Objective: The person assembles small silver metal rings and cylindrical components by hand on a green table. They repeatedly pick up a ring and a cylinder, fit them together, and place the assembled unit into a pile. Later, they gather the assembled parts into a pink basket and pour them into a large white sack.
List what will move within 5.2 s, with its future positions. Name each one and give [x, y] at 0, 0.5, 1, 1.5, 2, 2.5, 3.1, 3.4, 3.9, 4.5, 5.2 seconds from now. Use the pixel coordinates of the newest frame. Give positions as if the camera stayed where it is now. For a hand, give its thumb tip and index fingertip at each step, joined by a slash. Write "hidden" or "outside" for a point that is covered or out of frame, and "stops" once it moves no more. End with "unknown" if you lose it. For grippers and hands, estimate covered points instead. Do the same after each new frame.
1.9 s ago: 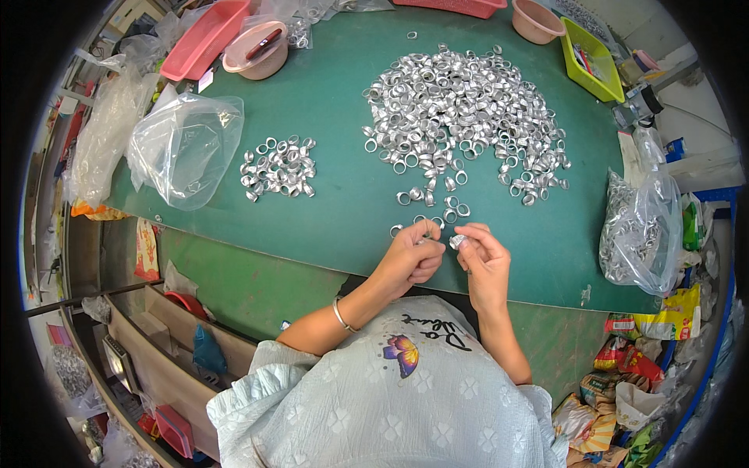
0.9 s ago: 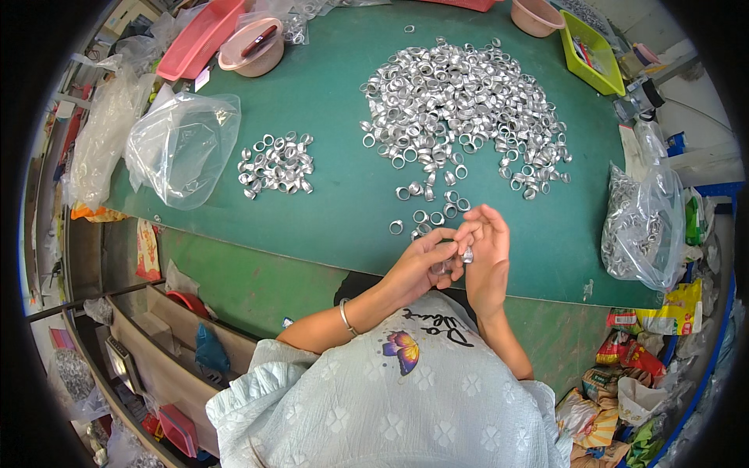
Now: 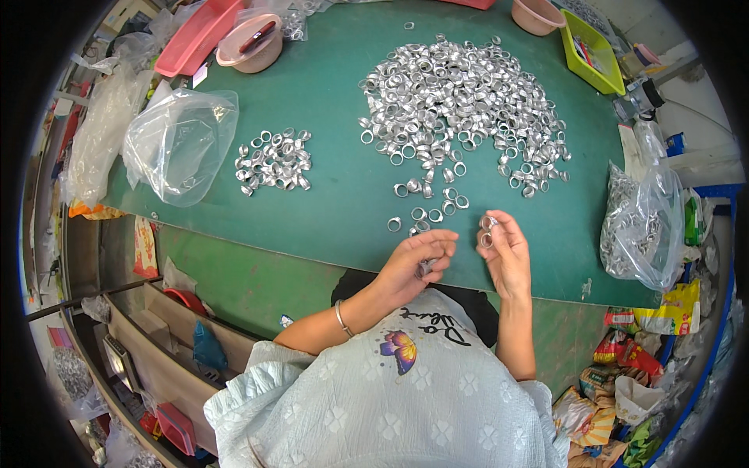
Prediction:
handful of silver rings: [426, 267] [427, 247] [423, 260] [425, 265] [418, 274] [424, 248] [426, 245] [424, 249] [427, 246] [415, 270] [413, 250]
silver ring: [462, 201] [462, 201] [462, 201] [462, 201] [465, 201] [459, 238] [460, 240] [462, 240] [459, 242] hidden hidden
silver ring: [448, 207] [448, 207] [448, 207] [448, 207] [459, 214] [454, 228] [455, 237] [441, 236] hidden hidden hidden
left hand: [443, 245]/[456, 236] [454, 251]/[459, 245] [432, 224]/[447, 250] [439, 240]/[451, 249] [431, 247]/[443, 256] [445, 236]/[454, 230] [450, 248]/[456, 229] [444, 240]/[456, 231] [448, 243]/[458, 234] [424, 250]/[439, 249] [437, 254]/[439, 229]
right hand: [490, 229]/[484, 216] [474, 246]/[459, 242] [476, 242]/[477, 221] [462, 234]/[466, 207] [456, 218]/[462, 205] [449, 248]/[452, 229] [464, 243]/[466, 222] [465, 247]/[464, 229] [456, 254]/[468, 222] [437, 196]/[439, 184] [452, 230]/[450, 230]

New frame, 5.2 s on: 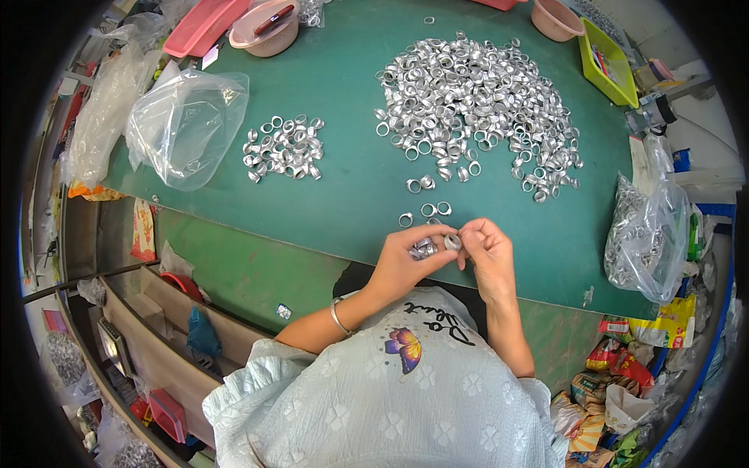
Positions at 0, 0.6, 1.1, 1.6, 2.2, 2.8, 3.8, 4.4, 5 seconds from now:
handful of silver rings: [424, 248] [406, 259] [407, 260] [410, 257] [421, 251] [417, 259] [420, 270] [368, 248] [359, 229]
silver ring: [444, 208] [447, 216] [449, 222] [483, 213] [447, 241] hidden hidden hidden hidden
silver ring: [428, 209] hidden hidden hidden hidden [464, 244] [445, 254] hidden hidden
left hand: [447, 253]/[451, 228] [407, 226]/[430, 237] [411, 235]/[431, 236] [415, 226]/[432, 236] [444, 249]/[447, 235] [430, 236]/[443, 238] [425, 243]/[448, 245] [359, 218]/[383, 216] [359, 201]/[375, 194]
right hand: [464, 230]/[462, 230] [433, 238]/[428, 211] [442, 217]/[450, 205] [499, 205]/[481, 190] [464, 229]/[457, 231] [447, 247]/[459, 232] [448, 258]/[445, 242] [405, 228]/[413, 214] [446, 196]/[434, 194]

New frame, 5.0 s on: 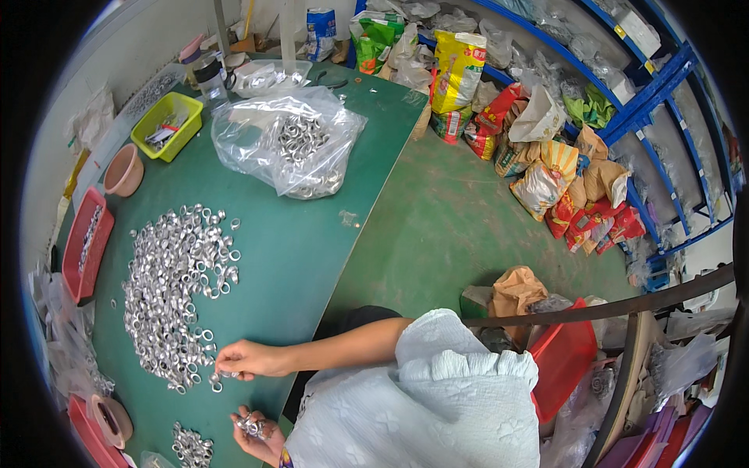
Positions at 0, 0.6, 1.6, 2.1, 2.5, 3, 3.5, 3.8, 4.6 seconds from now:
handful of silver rings: [252, 427] [260, 375] [287, 362] [284, 402] [268, 393] [246, 407] [197, 454] hidden hidden
handful of silver rings: hidden hidden hidden hidden hidden hidden hidden [212, 341] [229, 337]
left hand: [230, 421]/[226, 408] [233, 360]/[236, 348] [273, 339]/[270, 329] [269, 381]/[262, 369] [247, 382]/[249, 371] [225, 395]/[229, 385] [193, 454]/[183, 456] [193, 445]/[180, 446] [212, 402]/[190, 395]
right hand: [222, 370]/[222, 376] [245, 343]/[240, 337] [272, 338]/[267, 331] [263, 383]/[260, 378] [256, 357]/[244, 349] [226, 372]/[213, 360] [215, 370]/[189, 357] [226, 348]/[215, 346] [239, 348]/[222, 337]

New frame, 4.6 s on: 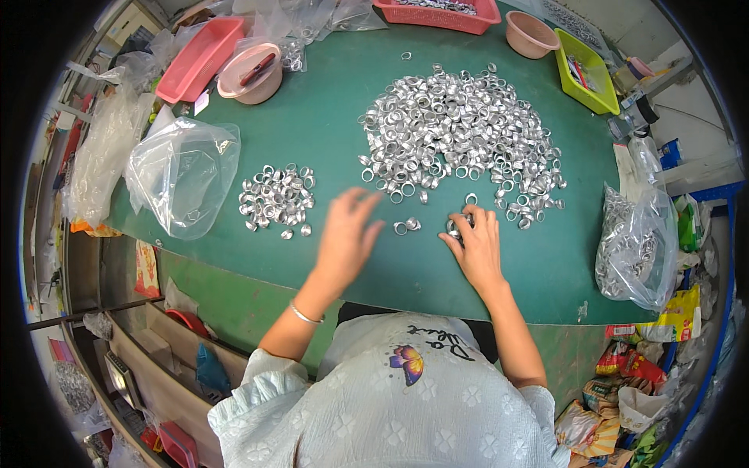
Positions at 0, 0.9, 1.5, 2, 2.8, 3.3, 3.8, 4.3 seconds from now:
handful of silver rings: [458, 227] [483, 240] [455, 277] [469, 269] [470, 276] [450, 271] [454, 267] [430, 278]
left hand: [374, 223]/[375, 195] [420, 238]/[432, 218] [446, 261]/[451, 244] [419, 241]/[434, 238] [414, 240]/[433, 248] [446, 259]/[461, 261] [457, 275]/[457, 256] [440, 266]/[455, 268]
right hand: [447, 239]/[455, 219] [496, 222]/[475, 214] [458, 249]/[449, 249] [475, 245]/[463, 240] [481, 246]/[457, 238] [443, 272]/[453, 257] [485, 241]/[477, 238] [502, 246]/[494, 238]

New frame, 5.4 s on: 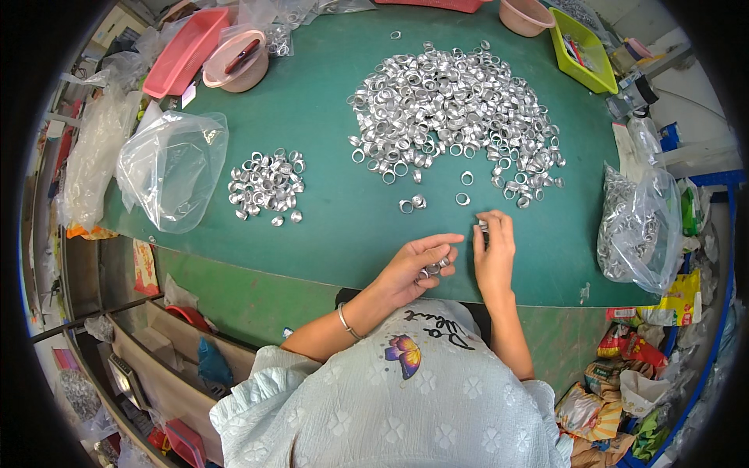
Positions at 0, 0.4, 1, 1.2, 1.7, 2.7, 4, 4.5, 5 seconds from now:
handful of silver rings: [434, 268] [437, 251] [436, 256] [437, 263] [432, 265] [425, 261] [430, 261] [424, 255] [430, 263]
silver ring: [467, 178] [467, 178] [467, 178] [467, 178] [467, 178] [471, 201] [472, 248] [486, 232] [452, 250]
silver ring: [462, 199] [462, 199] [462, 199] [462, 199] [462, 199] [466, 208] [455, 245] [440, 242] hidden
left hand: [447, 246]/[460, 239] [463, 256]/[465, 225] [438, 227]/[465, 240] [444, 231]/[463, 241] [436, 241]/[451, 251] [434, 238]/[444, 233] [444, 236]/[457, 234] [433, 235]/[450, 231] [443, 246]/[456, 244]
right hand: [479, 229]/[481, 218] [473, 238]/[465, 229] [486, 237]/[489, 223] [461, 245]/[466, 231] [485, 212]/[491, 200] [477, 204]/[472, 190] [452, 253]/[450, 232] [478, 237]/[478, 215] [449, 257]/[449, 224]

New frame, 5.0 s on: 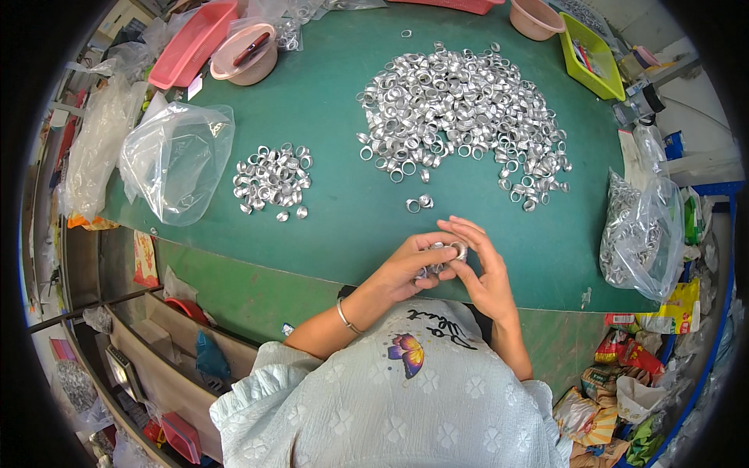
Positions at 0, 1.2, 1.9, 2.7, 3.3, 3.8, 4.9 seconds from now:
handful of silver rings: [435, 263] [263, 169] hidden hidden hidden hidden hidden
silver ring: [413, 205] [452, 218] [464, 242] [475, 238] [484, 235] [465, 245] [416, 257]
silver ring: [426, 201] [453, 206] [445, 230] [452, 246] [446, 239] [429, 244] [417, 251]
left hand: [450, 246]/[462, 245] [275, 159]/[273, 156] [444, 237]/[453, 219] [456, 260]/[460, 236] [440, 235]/[455, 235] [443, 246]/[457, 239] [420, 230]/[432, 241]
right hand: [455, 258]/[456, 224] [449, 212]/[446, 203] [449, 237]/[440, 223] [467, 231]/[451, 222] [487, 233]/[475, 224] [455, 260]/[454, 230] [492, 216]/[495, 202]

